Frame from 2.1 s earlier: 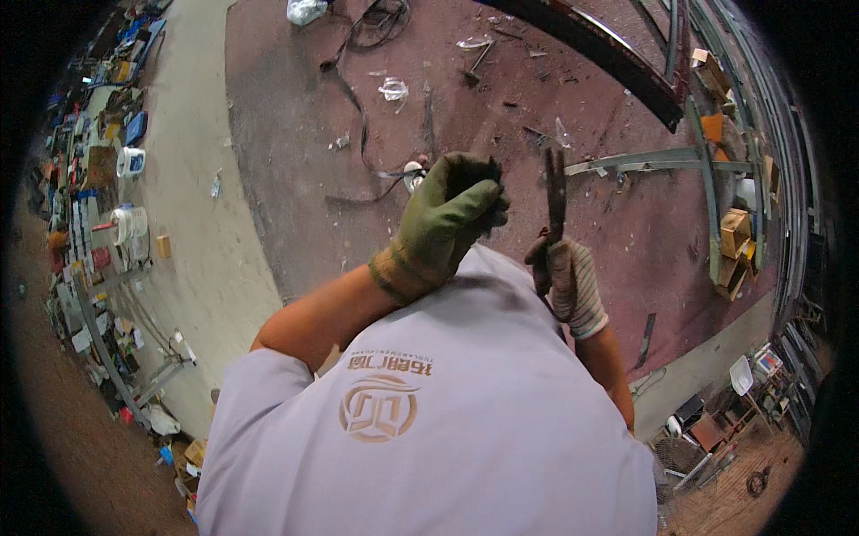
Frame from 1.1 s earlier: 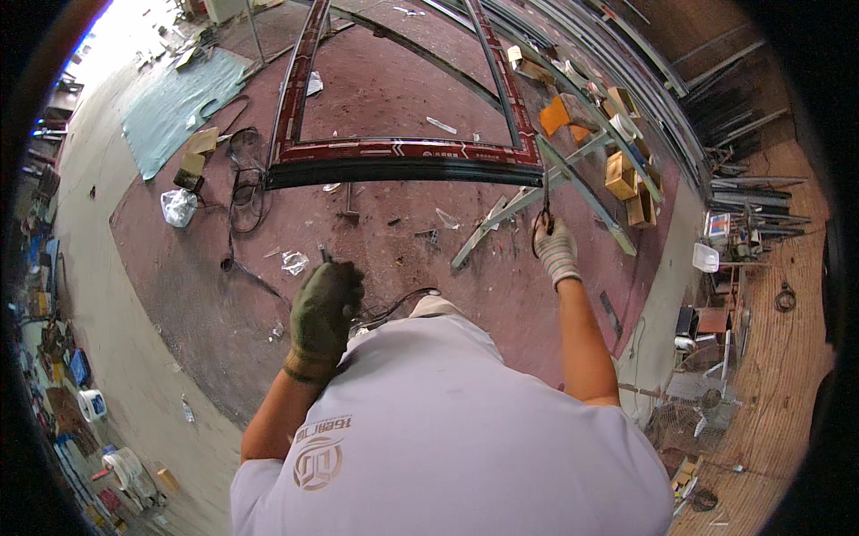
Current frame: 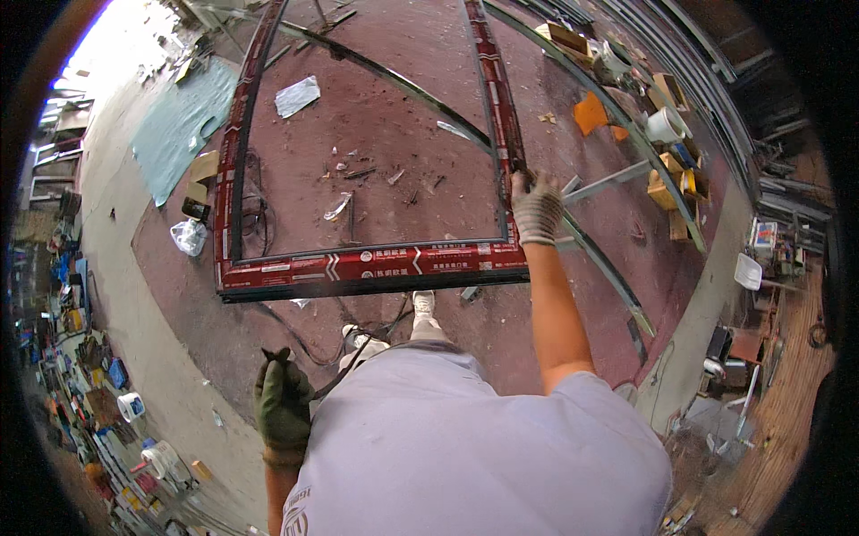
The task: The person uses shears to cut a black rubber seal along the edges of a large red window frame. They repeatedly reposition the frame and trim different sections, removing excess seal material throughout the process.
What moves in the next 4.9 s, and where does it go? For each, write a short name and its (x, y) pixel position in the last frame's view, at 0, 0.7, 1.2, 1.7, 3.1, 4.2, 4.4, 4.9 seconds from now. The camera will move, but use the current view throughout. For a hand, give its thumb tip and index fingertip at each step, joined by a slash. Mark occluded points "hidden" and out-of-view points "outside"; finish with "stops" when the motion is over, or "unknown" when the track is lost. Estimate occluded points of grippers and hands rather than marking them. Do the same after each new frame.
black rubber seal strip: (336, 379) (262, 312) (302, 316) (303, 317) (276, 298) (281, 303) (279, 304) (272, 301)
left hand: (273, 366)/(285, 352) (255, 316)/(260, 298) (316, 320)/(333, 323) (315, 318)/(330, 325) (289, 299)/(297, 296) (307, 312)/(317, 304) (306, 313)/(316, 305) (294, 305)/(305, 301)
right hand: (516, 174)/(536, 172) (280, 324)/(279, 313) (251, 287)/(263, 278) (246, 284)/(265, 267) (251, 279)/(239, 274) (256, 286)/(249, 280) (253, 286)/(246, 282) (244, 288)/(243, 278)

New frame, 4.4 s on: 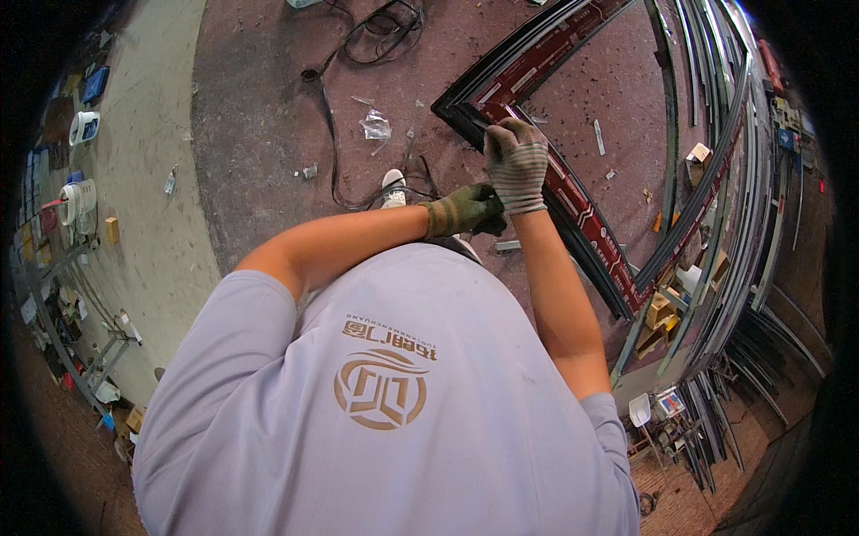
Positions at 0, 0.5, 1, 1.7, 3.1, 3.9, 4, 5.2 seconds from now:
black rubber seal strip: (491, 174) (489, 166) (486, 163) (484, 159) (483, 155) (484, 131) (484, 131) (477, 138)
left hand: (506, 207)/(511, 205) (504, 190)/(513, 195) (511, 197)/(520, 189) (507, 190)/(513, 185) (507, 192)/(514, 187) (474, 112)/(513, 129) (473, 112)/(513, 130) (488, 138)/(491, 147)
right hand: (489, 134)/(493, 126) (480, 126)/(486, 115) (479, 119)/(492, 117) (480, 119)/(488, 115) (476, 118)/(521, 82) (490, 122)/(506, 86) (490, 123)/(505, 86) (475, 116)/(528, 85)

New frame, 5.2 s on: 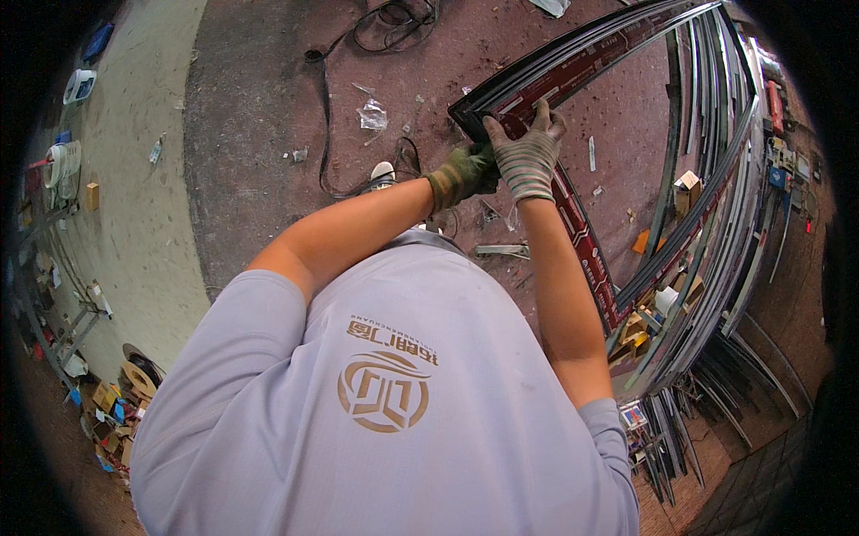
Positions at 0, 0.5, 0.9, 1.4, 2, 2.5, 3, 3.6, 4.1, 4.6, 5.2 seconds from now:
black rubber seal strip: (486, 145) (481, 146) (494, 172) (510, 194) (515, 192) (513, 224) (524, 221) (508, 211) (514, 229) (525, 239) (508, 220)
left hand: (496, 146)/(497, 155) (500, 166)/(504, 159) (498, 197)/(501, 182) (522, 220)/(523, 216) (533, 218)/(543, 213) (494, 262)/(487, 257) (523, 280)/(517, 279) (516, 269)/(507, 269) (513, 270)/(507, 267) (519, 264)/(515, 262) (506, 254)/(507, 247)
right hand: (489, 124)/(546, 101) (490, 121)/(540, 98) (491, 123)/(545, 102) (491, 122)/(549, 100) (499, 136)/(546, 122) (502, 143)/(546, 127) (502, 143)/(547, 131) (493, 132)/(541, 120) (505, 152)/(548, 135) (511, 163)/(553, 142) (505, 149)/(547, 137)

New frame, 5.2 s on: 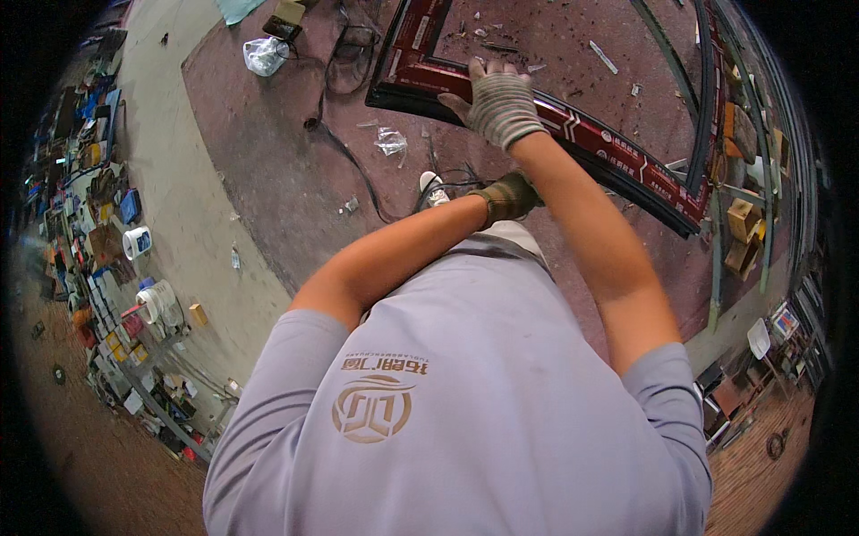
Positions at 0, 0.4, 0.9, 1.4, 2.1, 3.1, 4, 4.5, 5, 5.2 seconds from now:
black rubber seal strip: (517, 161) (540, 162) (539, 169) (570, 194) (546, 189) (574, 189) (574, 184) (560, 177) (558, 180) (542, 195)
left hand: (546, 196)/(547, 189) (551, 180)/(553, 170) (561, 211)/(561, 203) (582, 214)/(586, 212) (582, 209)/(582, 205) (587, 197)/(588, 198) (587, 194)/(589, 186) (571, 192)/(570, 181) (564, 195)/(568, 185) (526, 235)/(526, 231)
right hand: (446, 100)/(479, 63) (467, 104)/(498, 62) (468, 97)/(496, 61) (481, 102)/(504, 62) (460, 103)/(492, 78) (504, 116)/(527, 76) (517, 124)/(541, 84) (524, 125)/(547, 90) (533, 125)/(558, 93) (534, 123)/(558, 92)

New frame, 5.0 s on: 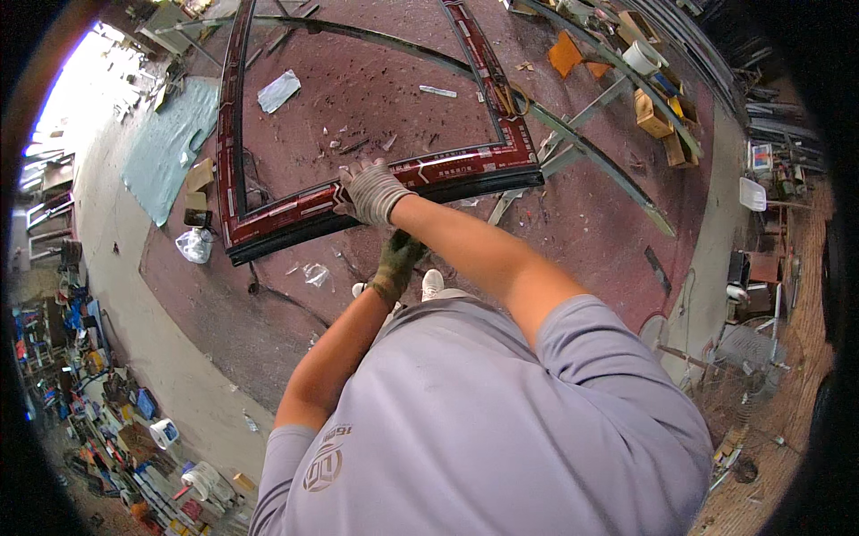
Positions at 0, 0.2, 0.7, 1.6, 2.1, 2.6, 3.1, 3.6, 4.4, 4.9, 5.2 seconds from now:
metal shears: (507, 92) (507, 92) (507, 92) (507, 92) (507, 92) (499, 90) (573, 91) (540, 241) (526, 223) (530, 213) (532, 212)
black rubber seal strip: (397, 232) (393, 252) (400, 231) (488, 200) (486, 184) (486, 200) (491, 181) stops
left hand: (417, 238)/(419, 228) (411, 291)/(415, 287) (406, 294)/(416, 289) (475, 196)/(483, 202) (554, 180)/(548, 177) (547, 181)/(552, 179) (548, 172)/(551, 172) (549, 178)/(551, 170) stops
right hand: (338, 210)/(347, 170) (336, 208)/(344, 170) (387, 243)/(401, 209) (557, 201)/(551, 201) (562, 178)/(556, 171) (503, 106)/(511, 96) (560, 117)/(564, 117) (527, 250)/(529, 252) (516, 241)/(521, 248) (520, 229)/(522, 236) (522, 231)/(528, 236)

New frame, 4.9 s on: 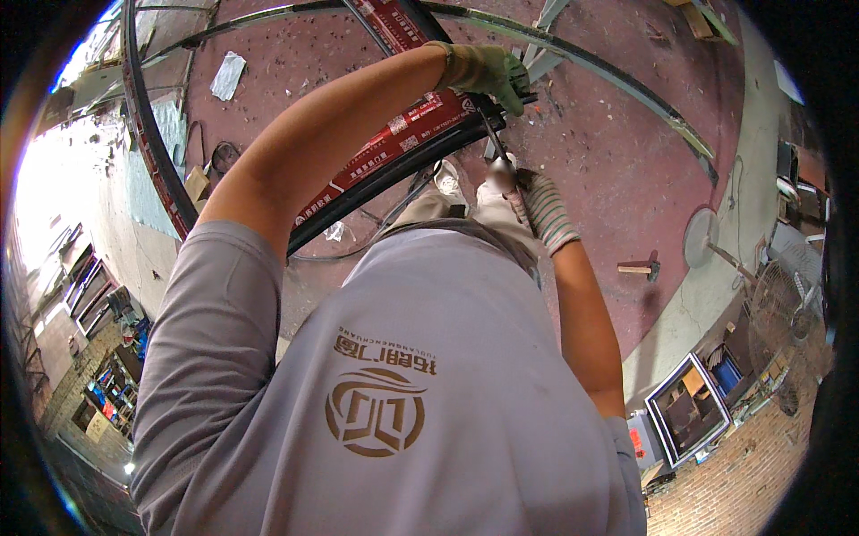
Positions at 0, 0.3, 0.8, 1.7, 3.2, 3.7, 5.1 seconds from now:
metal shears: (505, 158) (508, 156) (508, 155) (586, 212) (603, 235) (616, 233) (643, 197)
black rubber seal strip: (429, 145) (431, 143) (429, 144) (288, 252) (416, 143) (427, 147) (407, 158)
left hand: (515, 118)/(516, 101) (515, 118)/(518, 101) (516, 120)/(523, 104) (503, 187)/(515, 168) (430, 171)/(437, 153) (450, 163)/(453, 154) (457, 123)/(443, 123)
right hand: (496, 181)/(507, 180) (499, 182)/(514, 179) (499, 178)/(517, 182) (578, 216)/(563, 234) (590, 247)/(602, 253) (609, 244)/(617, 247) (633, 208)/(646, 210)

